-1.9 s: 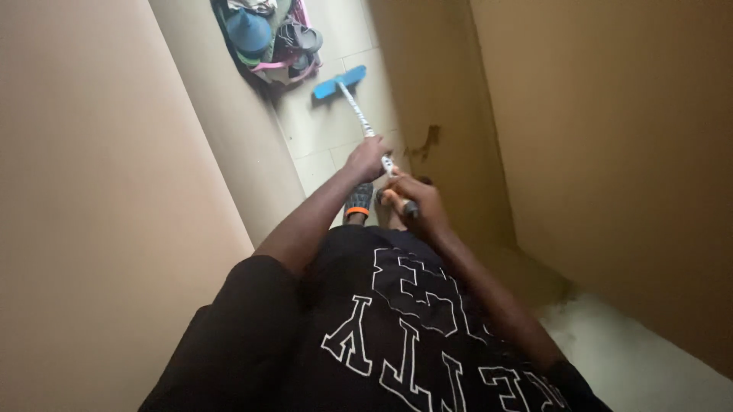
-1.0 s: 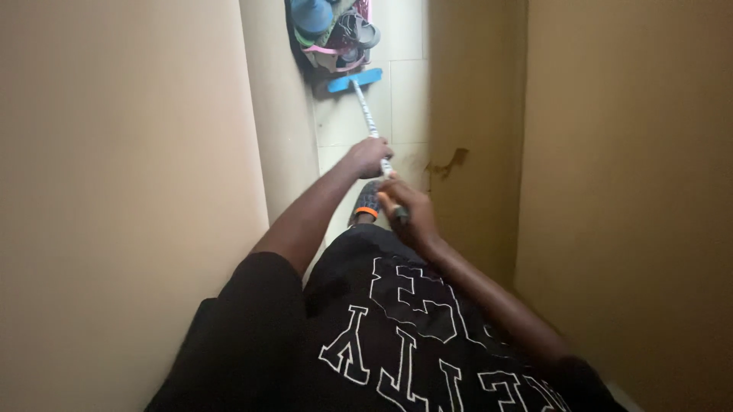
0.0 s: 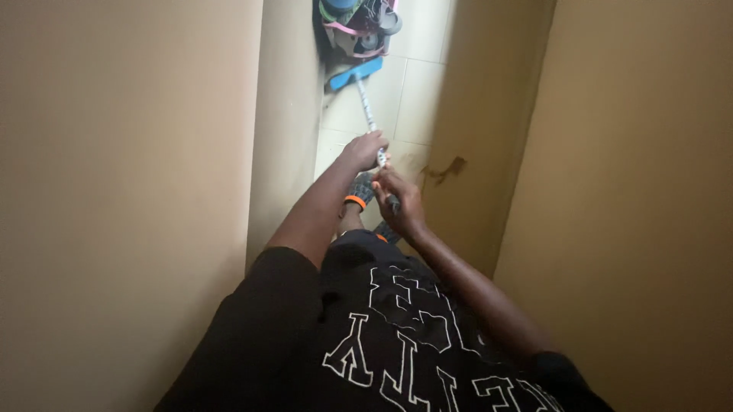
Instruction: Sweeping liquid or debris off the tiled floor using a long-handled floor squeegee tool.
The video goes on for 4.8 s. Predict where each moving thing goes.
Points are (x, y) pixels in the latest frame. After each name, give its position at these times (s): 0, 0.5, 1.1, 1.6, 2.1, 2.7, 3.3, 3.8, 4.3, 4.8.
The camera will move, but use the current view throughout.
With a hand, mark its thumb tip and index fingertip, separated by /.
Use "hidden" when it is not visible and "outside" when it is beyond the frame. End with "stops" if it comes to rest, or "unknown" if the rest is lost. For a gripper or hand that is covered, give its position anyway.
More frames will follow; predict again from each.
blue broom with white patterned handle: (368, 109) (372, 187) (357, 161) (357, 212) (351, 192) (395, 239) (408, 234) (418, 264) (380, 247) (386, 269)
left hand: (387, 156)/(383, 153) (410, 211)/(408, 214) (388, 207)/(381, 201) (391, 243)/(389, 241) (378, 230)/(373, 228) (422, 285)/(419, 278) (426, 272)/(419, 257) (455, 299)/(444, 291) (400, 268)/(394, 265) (429, 288)/(419, 281)
right hand: (375, 184)/(378, 178) (411, 254)/(411, 248) (381, 248)/(380, 241) (374, 294)/(376, 293) (361, 278)/(362, 278) (427, 345)/(422, 337) (423, 316)/(423, 312) (461, 372)/(455, 362) (389, 327)/(394, 327) (431, 355)/(428, 348)

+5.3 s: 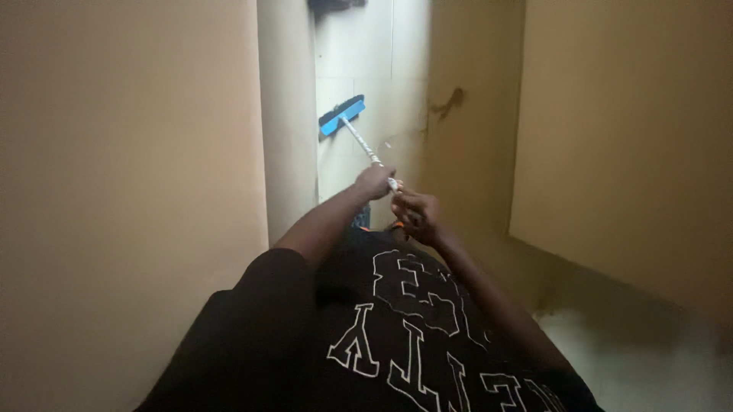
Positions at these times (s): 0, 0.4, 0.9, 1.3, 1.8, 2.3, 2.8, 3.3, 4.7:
blue broom with white patterned handle: (363, 143) (399, 169) (380, 161) (444, 200) (469, 172) (483, 190) (477, 142) (463, 157) (500, 129)
left hand: (398, 182)/(391, 182) (436, 219)/(434, 212) (415, 200)/(412, 196) (466, 238)/(463, 231) (484, 198)/(484, 199) (501, 219)/(498, 216) (489, 190)/(488, 185) (472, 206)/(472, 205) (502, 192)/(504, 188)
right hand: (395, 206)/(394, 200) (435, 244)/(437, 233) (412, 234)/(410, 223) (473, 276)/(473, 270) (500, 253)/(501, 258) (529, 251)/(525, 247) (518, 228)/(512, 220) (494, 224)/(496, 218) (540, 204)/(531, 204)

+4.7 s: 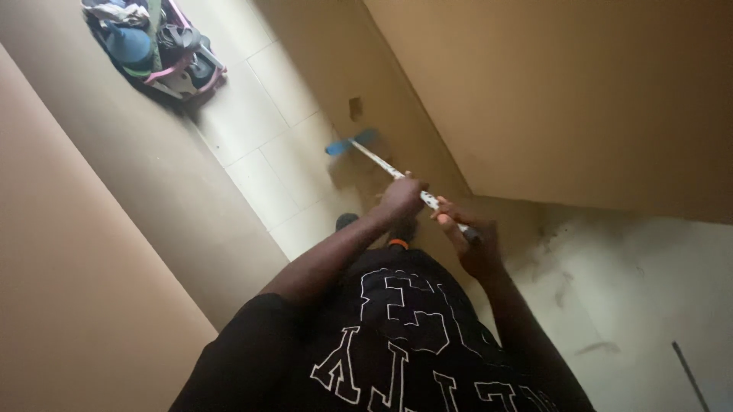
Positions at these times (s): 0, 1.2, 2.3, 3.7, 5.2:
blue broom with white patterned handle: (381, 162) (410, 131) (412, 104) (433, 172) (439, 232)
left hand: (423, 200)/(423, 195) (439, 175)/(438, 166) (441, 155)/(438, 151) (467, 194)/(455, 188) (478, 241)/(473, 229)
right hand: (444, 217)/(439, 218) (467, 202)/(463, 201) (476, 167)/(470, 163) (506, 217)/(504, 217) (513, 260)/(509, 267)

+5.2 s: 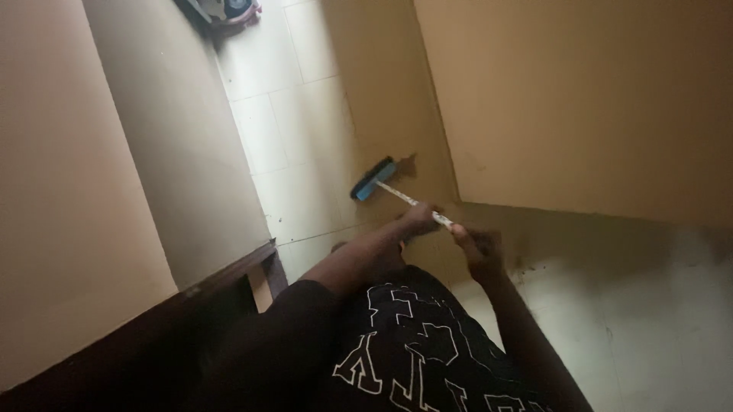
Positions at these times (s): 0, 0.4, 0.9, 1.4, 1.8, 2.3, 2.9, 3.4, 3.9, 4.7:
blue broom with white patterned handle: (401, 196) (361, 195) (342, 221) (322, 241) (312, 249) (413, 264) (361, 302) (362, 314) (376, 298) (403, 251)
left hand: (441, 225)/(441, 213) (422, 229)/(418, 228) (389, 255)/(387, 250) (390, 267)/(388, 264) (368, 256)/(365, 254) (465, 277)/(462, 272) (389, 286)/(397, 290) (423, 299)/(418, 286) (407, 277)/(417, 278) (425, 253)/(426, 254)
right hand: (458, 228)/(453, 237) (457, 259)/(450, 258) (397, 271)/(399, 279) (388, 316)/(393, 318) (371, 291)/(373, 290) (511, 342)/(509, 337) (426, 348)/(433, 345) (462, 379)/(454, 374) (447, 365)/(440, 354) (461, 324)/(464, 322)

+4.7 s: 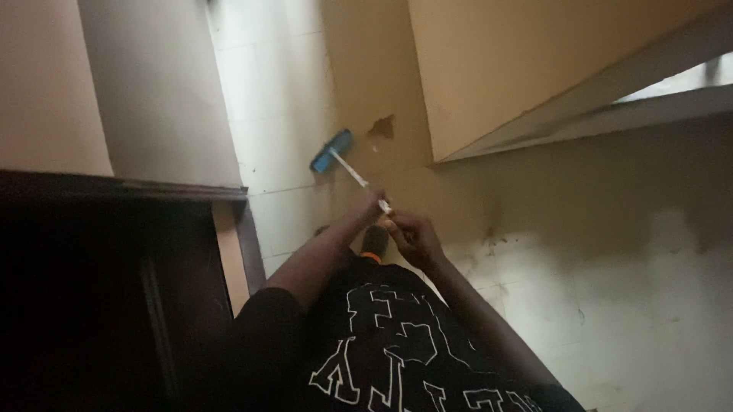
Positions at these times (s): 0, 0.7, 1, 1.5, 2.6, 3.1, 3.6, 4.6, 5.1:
blue broom with white patterned handle: (352, 172) (379, 145) (376, 144) (386, 144) (397, 125) (391, 94) (413, 143) (450, 206) (420, 206)
left hand: (382, 191)/(384, 192) (412, 184)/(407, 181) (404, 186)/(401, 181) (415, 194)/(416, 187) (418, 183)/(417, 179) (413, 149)/(415, 145) (421, 203)/(425, 198) (459, 238)/(458, 234) (469, 241)/(468, 234)
right hand: (389, 225)/(396, 229) (426, 193)/(421, 196) (404, 176)/(406, 189) (411, 175)/(409, 190) (425, 161)/(422, 163) (402, 154)/(403, 151) (435, 183)/(433, 186) (505, 268)/(498, 260) (462, 273)/(455, 262)

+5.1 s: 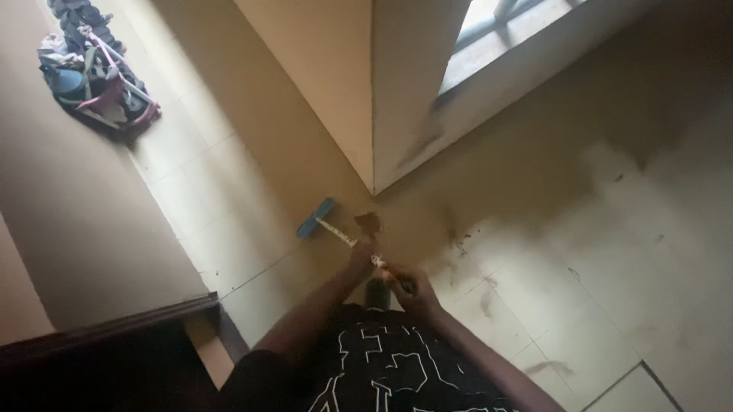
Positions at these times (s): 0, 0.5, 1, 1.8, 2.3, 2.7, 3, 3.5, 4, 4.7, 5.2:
blue broom with white patterned handle: (340, 235) (380, 250) (310, 255) (314, 284) (332, 287) (404, 277) (380, 268) (434, 268) (414, 257) (385, 249) (359, 283)
left hand: (406, 247)/(402, 241) (398, 216)/(394, 208) (364, 284)/(359, 275) (374, 315)/(371, 310) (386, 299)/(380, 296) (459, 289)/(451, 291) (435, 274)/(428, 278) (483, 276)/(479, 275) (460, 266)/(454, 271) (436, 263)/(437, 260) (416, 288)/(414, 286)
right hand: (387, 275)/(382, 268) (429, 283)/(428, 292) (367, 310)/(364, 301) (366, 355)/(367, 343) (382, 317)/(379, 316) (479, 306)/(476, 314) (471, 294)/(472, 304) (521, 283)/(518, 295) (485, 289)/(484, 300) (462, 290)/(462, 298) (429, 323)/(429, 328)

